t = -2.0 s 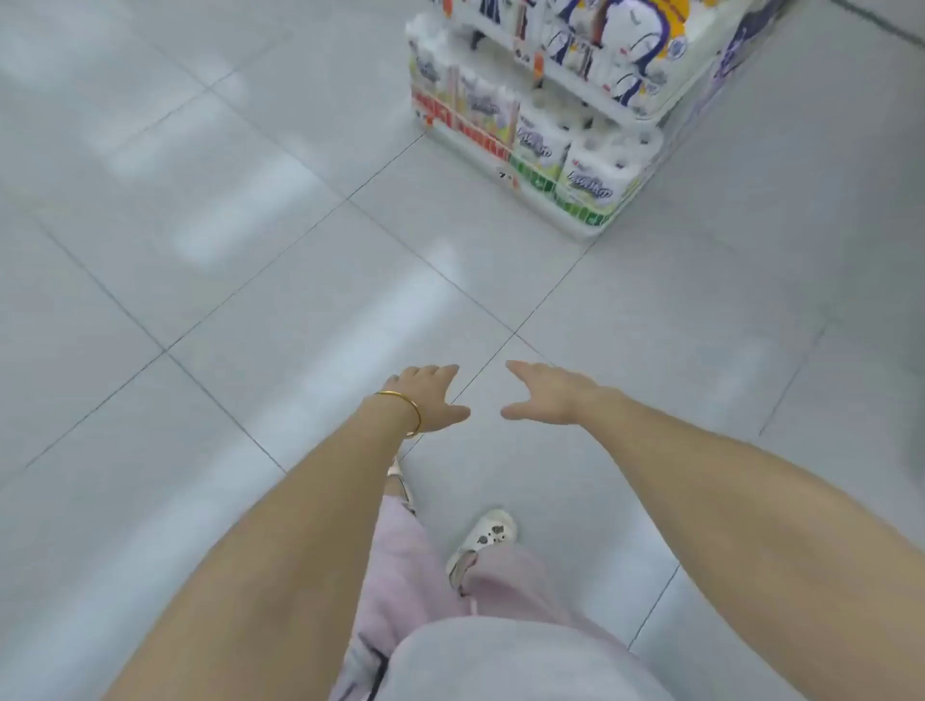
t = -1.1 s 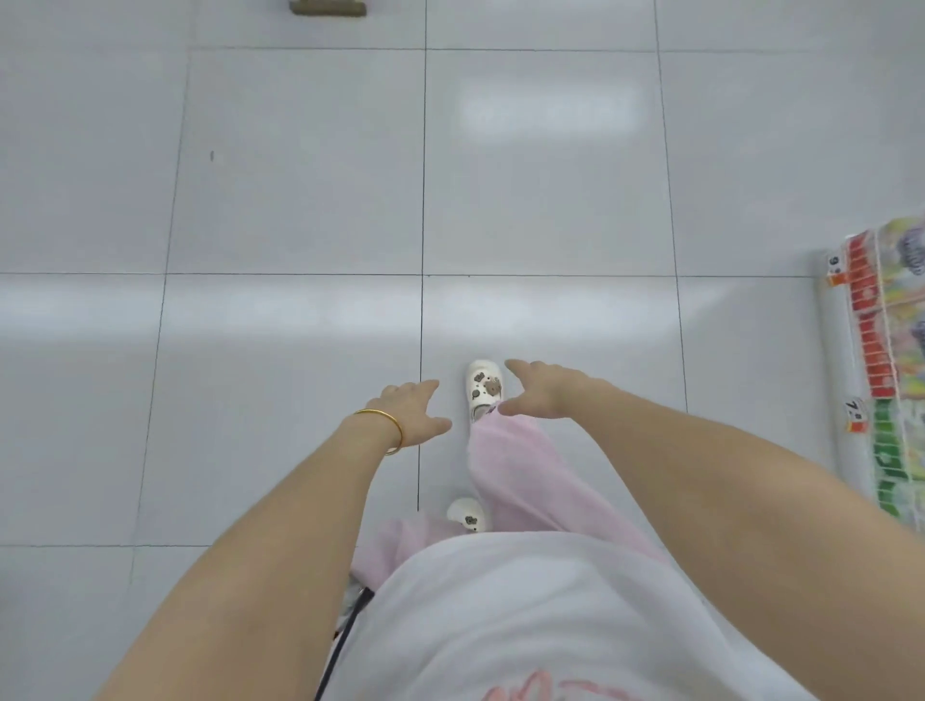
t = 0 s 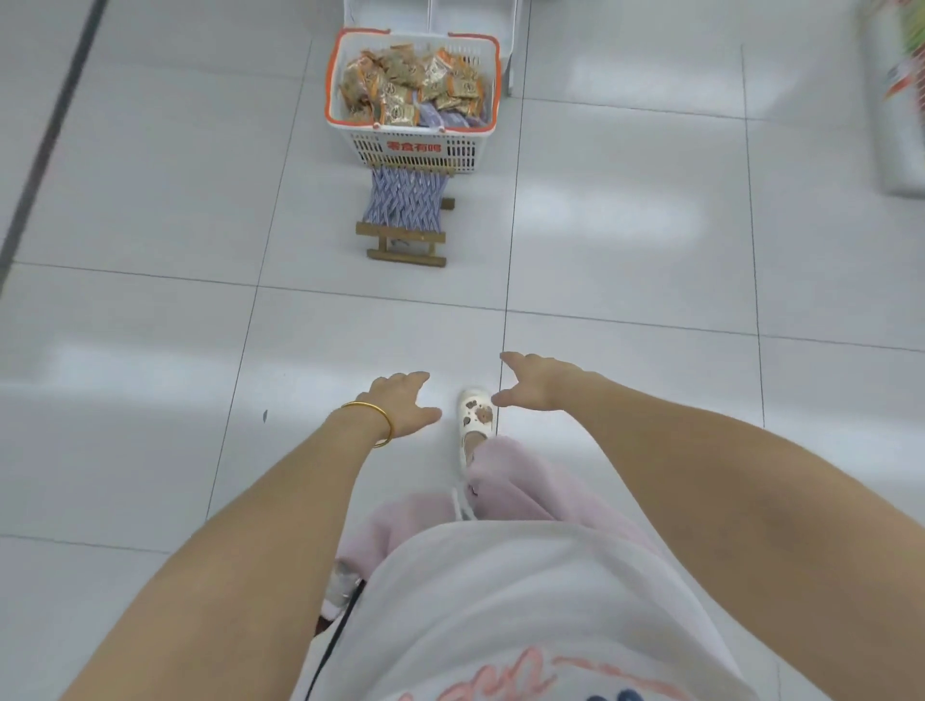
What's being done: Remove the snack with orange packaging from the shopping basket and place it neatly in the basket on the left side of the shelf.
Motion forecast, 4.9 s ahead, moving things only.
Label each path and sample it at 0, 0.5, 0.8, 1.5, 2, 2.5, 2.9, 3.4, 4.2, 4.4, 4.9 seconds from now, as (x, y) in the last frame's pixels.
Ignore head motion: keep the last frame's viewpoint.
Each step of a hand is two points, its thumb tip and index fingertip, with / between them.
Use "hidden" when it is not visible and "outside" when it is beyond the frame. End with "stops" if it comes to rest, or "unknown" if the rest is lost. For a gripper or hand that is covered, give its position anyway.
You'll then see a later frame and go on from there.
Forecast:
orange-edged snack packets: hidden hidden hidden hidden (396, 6) (392, 54) (390, 54) (396, 24) outside outside hidden
left hand: (435, 407)/(424, 369) (381, 145)/(373, 130) (383, 50)/(377, 44) outside (378, 19)/(379, 9) (388, 49)/(385, 46) (380, 51)/(373, 30) (387, 9)/(388, 16) outside outside outside
right hand: (497, 396)/(504, 355) (438, 143)/(449, 122) (426, 46)/(443, 40) outside (408, 15)/(416, 6) (405, 56)/(391, 43) (404, 53)/(400, 53) (395, 12)/(401, 15) outside outside outside

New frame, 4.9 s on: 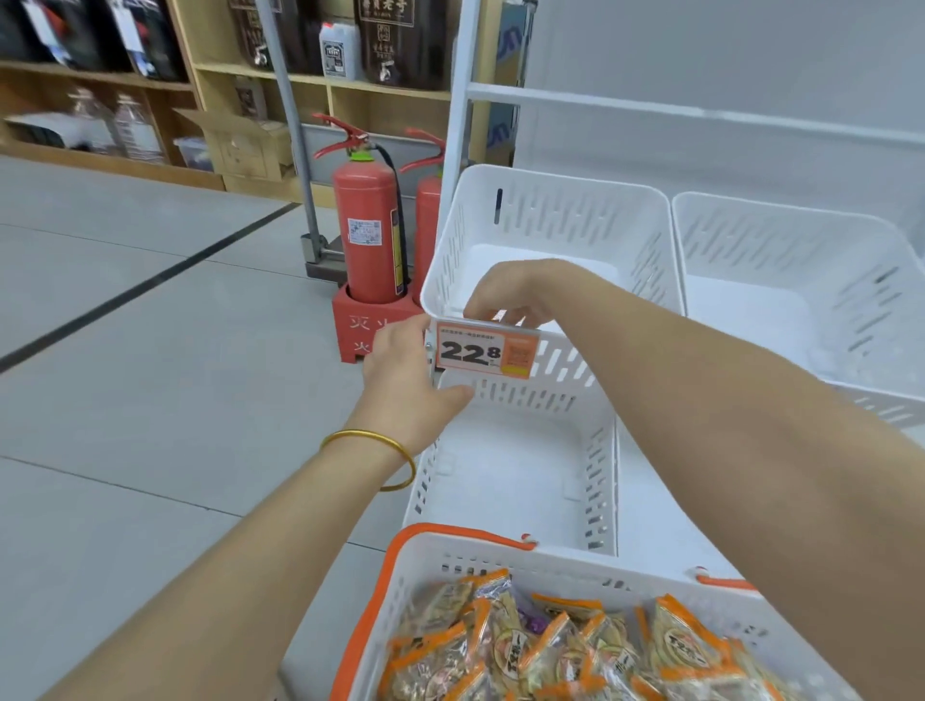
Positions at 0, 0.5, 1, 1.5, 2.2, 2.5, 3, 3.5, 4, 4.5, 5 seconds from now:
orange-edged snack packets: hidden hidden hidden (575, 634) (559, 644) (558, 617) (593, 583) (557, 541) (575, 487) (488, 285) (475, 306)
left hand: (471, 378)/(441, 310) (572, 406)/(541, 355) (617, 566)/(604, 515) (599, 648)/(604, 600) (596, 661)/(599, 603) (547, 624)/(541, 577) (593, 604)/(526, 533) (570, 572)/(539, 523) (583, 514)/(564, 453) (486, 366)/(447, 280) (462, 375)/(438, 284)
right hand: (470, 326)/(470, 329) (638, 381)/(603, 347) (625, 551)/(592, 533) (611, 617)/(577, 602) (558, 625)/(555, 626) (568, 585)/(569, 594) (603, 540)/(611, 546) (612, 501)/(594, 485) (593, 455)/(589, 426) (489, 288)/(499, 268) (513, 293)/(493, 271)

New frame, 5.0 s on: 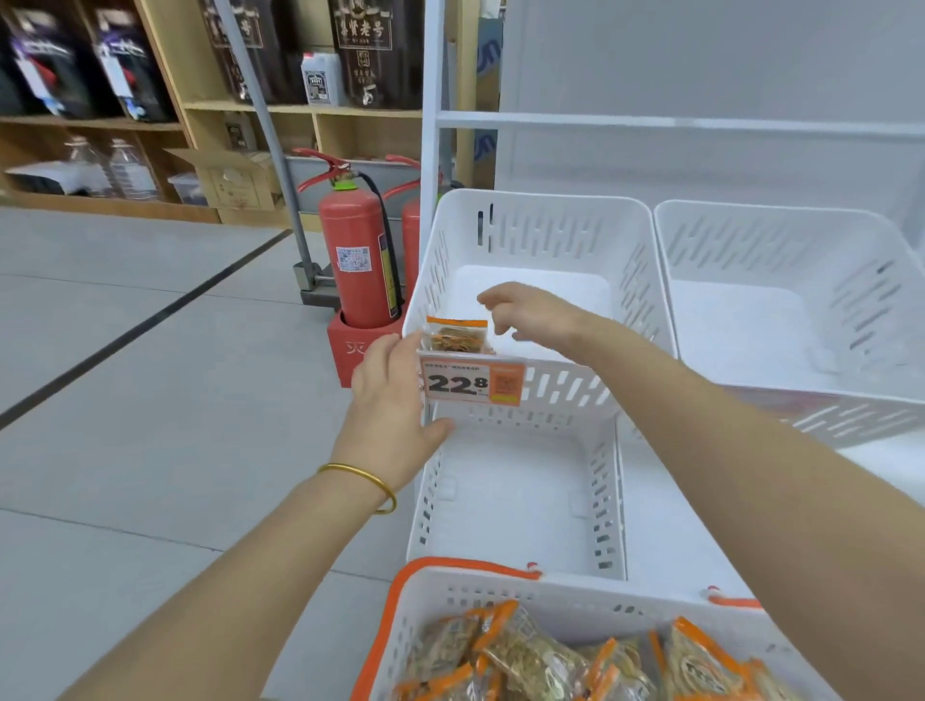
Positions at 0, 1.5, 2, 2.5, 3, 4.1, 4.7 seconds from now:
orange-edged snack packets: hidden (542, 650) (546, 584) (562, 361) (469, 308) (478, 306) (478, 306)
orange-edged snack packets: hidden hidden hidden hidden hidden (549, 678) outside
left hand: (450, 414)/(419, 323) (548, 612)/(545, 610) (567, 555)/(514, 470) (528, 412)/(480, 322) (482, 381)/(411, 297) outside/(510, 580) outside
right hand: (498, 324)/(477, 300) (582, 586)/(601, 613) (561, 581)/(582, 577) (575, 355)/(587, 339) (473, 315)/(469, 305) outside/(566, 669) (601, 679)/(607, 680)

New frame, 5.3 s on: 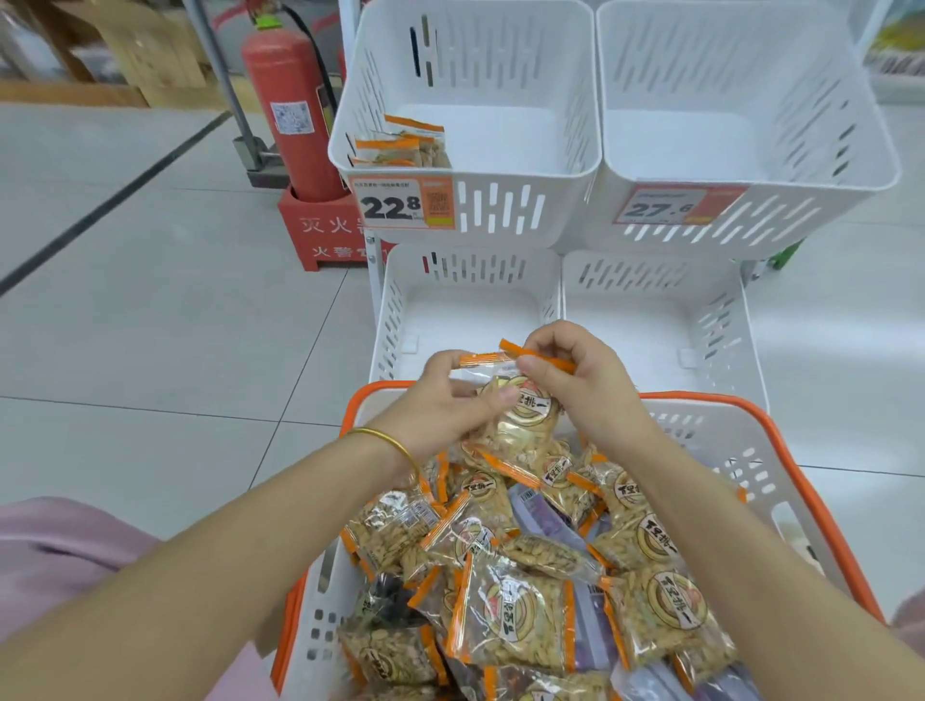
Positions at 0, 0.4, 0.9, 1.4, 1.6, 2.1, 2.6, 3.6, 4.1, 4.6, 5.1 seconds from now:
orange-edged snack packets: (415, 133) (415, 133) (415, 133) (415, 133) (390, 109) (391, 117) stops
orange-edged snack packets: (517, 409) (494, 350) (474, 40) (417, 140) (400, 129) (396, 136) (401, 130) stops
orange-edged snack packets: hidden hidden hidden hidden hidden hidden hidden (472, 455) (492, 473) (492, 400) (483, 254)
left hand: (530, 391)/(488, 363) (504, 363)/(455, 270) (426, 170)/(353, 65) (417, 186)/(340, 82) (416, 185)/(343, 84) (416, 186)/(343, 81) (398, 184)/(331, 84) (456, 419)/(448, 357) (459, 429)/(446, 370) (502, 435)/(438, 353) (488, 300)/(465, 238)
right hand: (520, 359)/(524, 362) (498, 308)/(501, 302) (487, 38)/(485, 12) (427, 122)/(407, 123) (397, 94)/(398, 116) (399, 55)/(421, 115) (439, 11)/(439, 41) (477, 460)/(481, 439) (488, 479)/(493, 464) (496, 389)/(515, 392) (483, 231)/(478, 208)

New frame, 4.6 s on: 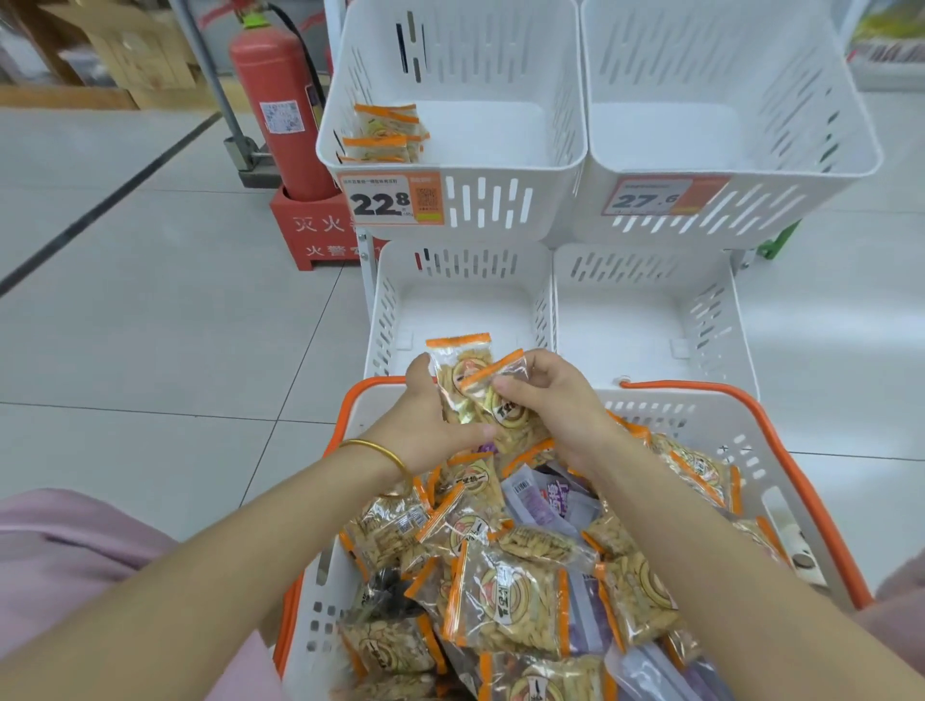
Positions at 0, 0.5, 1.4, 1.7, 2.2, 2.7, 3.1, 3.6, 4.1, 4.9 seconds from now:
orange-edged snack packets: (484, 393) (471, 251) (429, 158) stops
orange-edged snack packets: hidden hidden hidden (608, 447) (608, 480) (584, 478) (585, 407) (618, 440) (566, 350) (449, 150)
left hand: (495, 427)/(431, 347) (477, 293)/(453, 233) (380, 201)/(364, 133) (464, 298)/(466, 240) (547, 450)/(547, 387) (553, 455)/(550, 395) (579, 403)/(578, 394) (614, 467)/(604, 419) (552, 398)/(556, 337) (404, 231)/(378, 130)
right hand: (488, 382)/(507, 384) (469, 225)/(465, 202) (434, 126)/(430, 144) (578, 285)/(541, 279) (597, 451)/(620, 452) (579, 458)/(613, 469) (594, 368)/(607, 390) (638, 297)/(619, 318) (567, 335)/(567, 312) (472, 169)/(452, 151)

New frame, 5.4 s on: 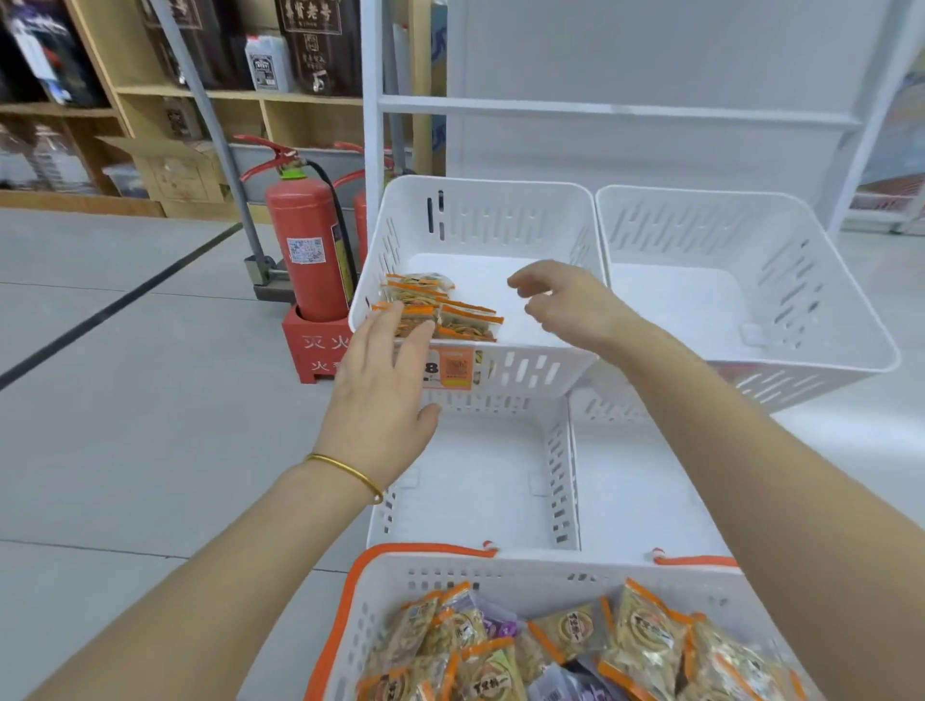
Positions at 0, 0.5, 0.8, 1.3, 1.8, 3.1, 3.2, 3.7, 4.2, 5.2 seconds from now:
orange-edged snack packets: (646, 640) (634, 638) (633, 641) (656, 660) (643, 634) (469, 308) stops
orange-edged snack packet: hidden hidden hidden hidden hidden (697, 631) (697, 631) (697, 631) (680, 632) (638, 645)
left hand: (428, 411)/(422, 326) (557, 624)/(567, 553) (587, 667)/(593, 594) (640, 670)/(618, 584) (663, 668)/(621, 624) (452, 398)/(429, 311) (449, 397)/(427, 312) (562, 588)/(561, 508) (612, 659)/(610, 587) (634, 654)/(633, 612)
right hand: (538, 299)/(508, 278) (666, 640)/(677, 628) (641, 644)/(666, 590) (672, 631)/(688, 635) (669, 617)/(668, 591) (482, 284)/(473, 287) (502, 275)/(485, 275) (708, 626)/(663, 595) (702, 656)/(687, 630) outside/(737, 655)

